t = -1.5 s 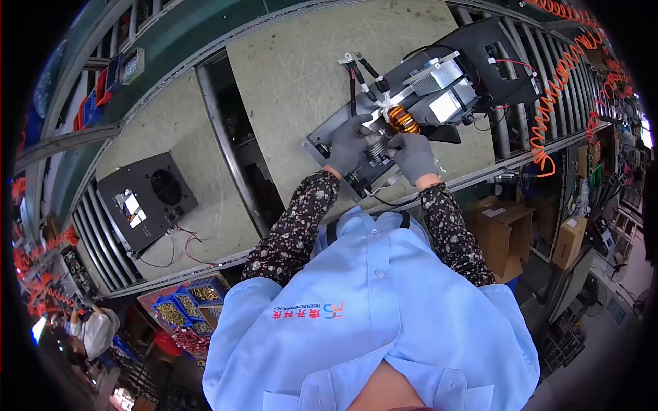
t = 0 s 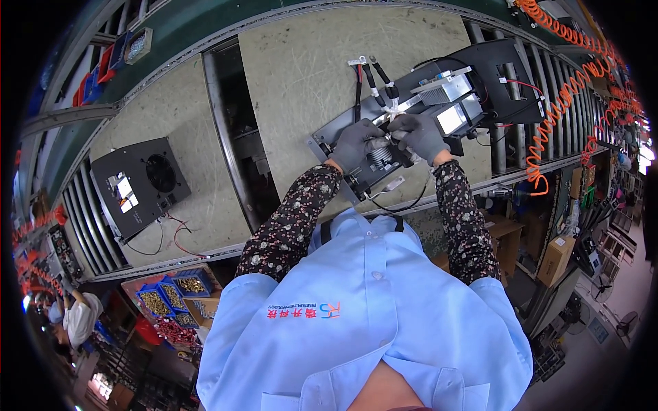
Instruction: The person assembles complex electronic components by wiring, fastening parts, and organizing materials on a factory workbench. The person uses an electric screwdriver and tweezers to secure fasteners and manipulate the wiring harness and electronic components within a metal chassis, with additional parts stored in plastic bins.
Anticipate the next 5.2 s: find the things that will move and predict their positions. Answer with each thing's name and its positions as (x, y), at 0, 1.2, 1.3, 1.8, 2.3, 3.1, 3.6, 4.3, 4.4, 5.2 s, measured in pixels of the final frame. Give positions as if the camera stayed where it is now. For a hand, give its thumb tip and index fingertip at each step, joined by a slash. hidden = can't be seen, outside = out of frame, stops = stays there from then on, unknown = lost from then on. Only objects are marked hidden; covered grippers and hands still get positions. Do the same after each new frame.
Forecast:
red wire harness with white connectors: hidden hidden hidden hidden hidden hidden hidden (175, 337) (172, 349) (181, 405)
left hand: (383, 141)/(381, 133) (386, 147)/(383, 137) (386, 146)/(382, 137) (390, 137)/(387, 128) (366, 136)/(359, 129) (216, 313)/(216, 310) (182, 311)/(182, 308) (172, 336)/(172, 336) (168, 347)/(167, 346) outside
right hand: (395, 133)/(391, 127) (390, 129)/(394, 128) (392, 124)/(398, 126) (401, 113)/(400, 105) (391, 87)/(393, 76) (179, 265)/(177, 263) (188, 260)/(186, 262) (188, 261)/(185, 263) (187, 261)/(184, 262) (176, 286)/(173, 285)

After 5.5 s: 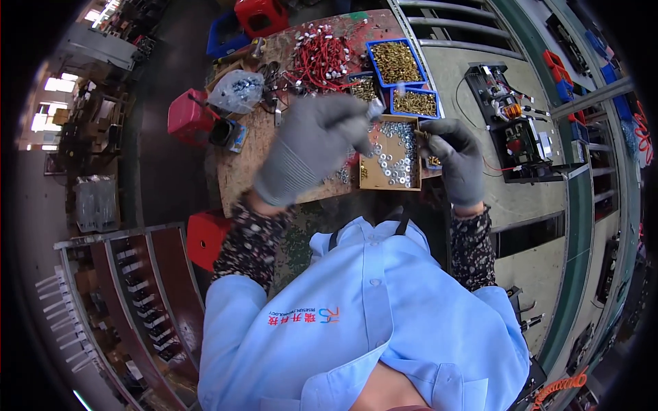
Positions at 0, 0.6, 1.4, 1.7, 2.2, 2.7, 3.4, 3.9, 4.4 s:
red wire harness with white connectors: (355, 149) (354, 214) (359, 240) (362, 232) (355, 230) (355, 221) (357, 225) (354, 233) (351, 239)
brass bolt: (422, 134) (379, 183) (378, 181) (373, 187) (368, 193) (351, 191) (358, 201) (356, 210) hidden
left hand: (358, 121)/(371, 112) (359, 188)/(366, 185) (357, 187)/(366, 199) (356, 183)/(365, 192) (363, 193)/(370, 204) (351, 197)/(349, 204) (350, 202)/(350, 209) (348, 214)/(347, 220) (332, 226)/(330, 232)
right hand: (433, 140)/(428, 129) (388, 193)/(393, 176) (389, 191)/(389, 179) (386, 193)/(383, 180) (375, 195)/(370, 186) (379, 158)/(376, 153) (388, 141)/(385, 136) (368, 139)/(370, 139) (340, 127)/(341, 128)

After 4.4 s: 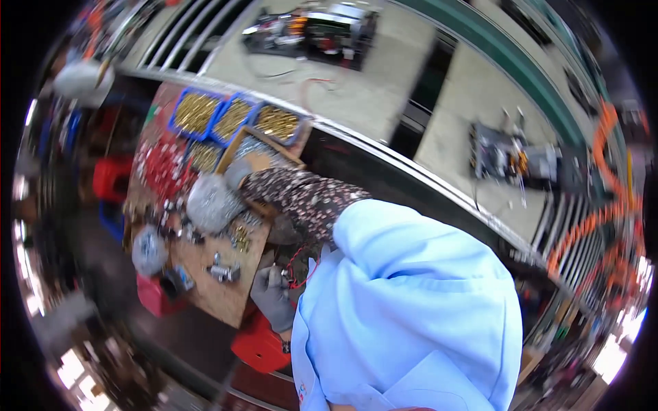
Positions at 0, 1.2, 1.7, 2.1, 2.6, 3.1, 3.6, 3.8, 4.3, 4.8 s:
red wire harness with white connectors: (292, 273) (456, 196) (443, 187) (442, 151) stops
left hand: (269, 285)/(274, 288) (484, 164)/(480, 158) (479, 162)/(477, 157) (478, 162)/(477, 157) unknown
right hand: (221, 207)/(223, 206) (464, 158)/(462, 151) (457, 158)/(455, 151) (455, 159)/(453, 152) (455, 163)/(455, 155) (460, 169)/(459, 161) (464, 168)/(463, 161) (457, 169)/(457, 164) (457, 169)/(456, 163) (462, 172)/(462, 168)

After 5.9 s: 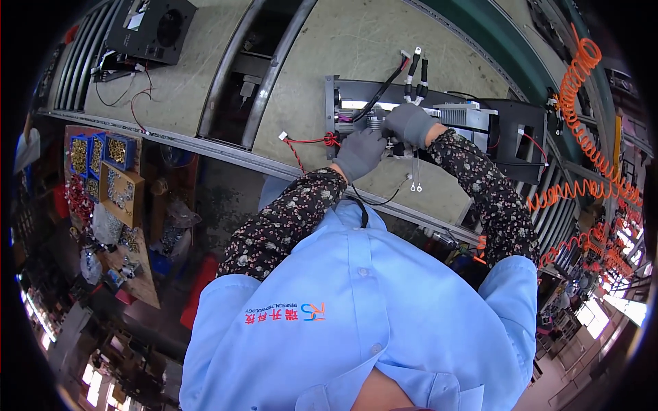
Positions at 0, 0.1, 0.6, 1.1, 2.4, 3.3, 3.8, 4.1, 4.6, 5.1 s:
silver power screwdriver: (446, 240) (446, 240) (446, 240) (446, 240) (446, 240) (446, 240) (446, 240) (446, 240) (426, 227) (368, 235)
left hand: (382, 153)/(381, 144) (379, 152)/(378, 147) (379, 153)/(379, 145) (380, 153)/(378, 144) (380, 151)/(378, 144) (373, 146)/(373, 142) (375, 147)/(373, 136) (366, 137)/(373, 128) (369, 146)/(370, 134) (370, 139)/(370, 129)
right hand: (392, 133)/(389, 129) (395, 136)/(389, 132) (388, 136)/(392, 130) (389, 135)/(395, 128) (391, 134)/(394, 129) (393, 115)/(400, 115) (384, 120)/(385, 122) (433, 218)/(438, 214) (421, 231)/(426, 232) (351, 255)/(350, 247)

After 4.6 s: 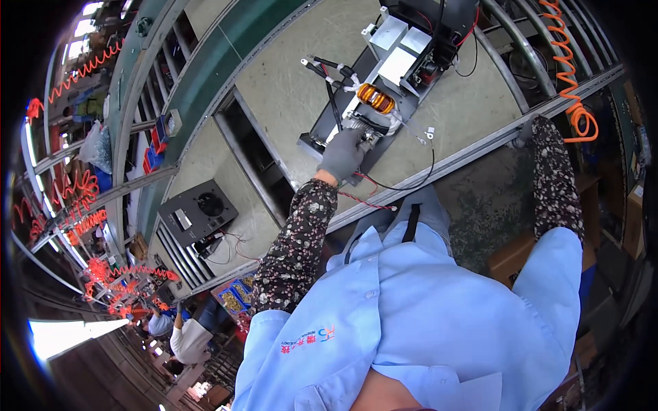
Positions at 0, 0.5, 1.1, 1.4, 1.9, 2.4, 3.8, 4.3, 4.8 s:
silver power screwdriver: (520, 141) (440, 205) (407, 194) (409, 192) (412, 189) (414, 190) (424, 187) (425, 199) (422, 204)
left hand: (366, 142)/(361, 133) (363, 137)/(359, 130) (358, 132)/(354, 129) (358, 133)/(356, 131) (360, 136)/(357, 132) (362, 137)/(358, 129) (335, 172)/(335, 159) (122, 74)/(123, 74) (142, 81)/(143, 78)
right hand: (520, 150)/(528, 145) (442, 237)/(441, 230) (405, 214)/(410, 201) (403, 213)/(413, 198) (407, 211)/(415, 200) (407, 214)/(419, 197) (422, 211)/(427, 199) (420, 225)/(428, 209) (413, 228)/(427, 210)

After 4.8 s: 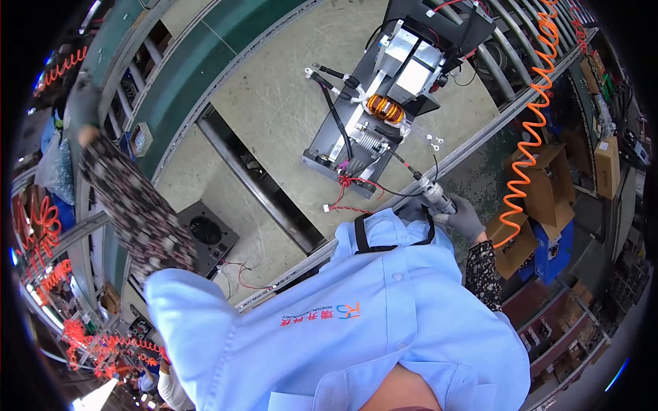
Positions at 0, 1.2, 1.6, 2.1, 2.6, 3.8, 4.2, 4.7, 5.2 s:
black metal chassis with copper coil: (394, 97) (394, 97) (394, 97) (394, 97) (394, 97) (410, 97) (415, 93) stops
silver power screwdriver: (435, 195) (431, 193) (429, 194) (428, 192) (428, 190) (412, 206) (415, 201) stops
left hand: (96, 90)/(96, 86) (351, 152)/(349, 151) (359, 152)/(348, 149) (362, 151)/(351, 149) (360, 150)/(350, 148) (387, 119)/(389, 114) (400, 116)/(399, 111) (398, 115)/(393, 111) (394, 115)/(389, 110)
right hand: (435, 218)/(439, 200) (433, 215)/(435, 199) (431, 216)/(431, 199) (431, 213)/(431, 195) (431, 214)/(433, 192) (400, 222)/(417, 212) (403, 217)/(414, 209) (401, 216)/(418, 205) (403, 221)/(416, 212)

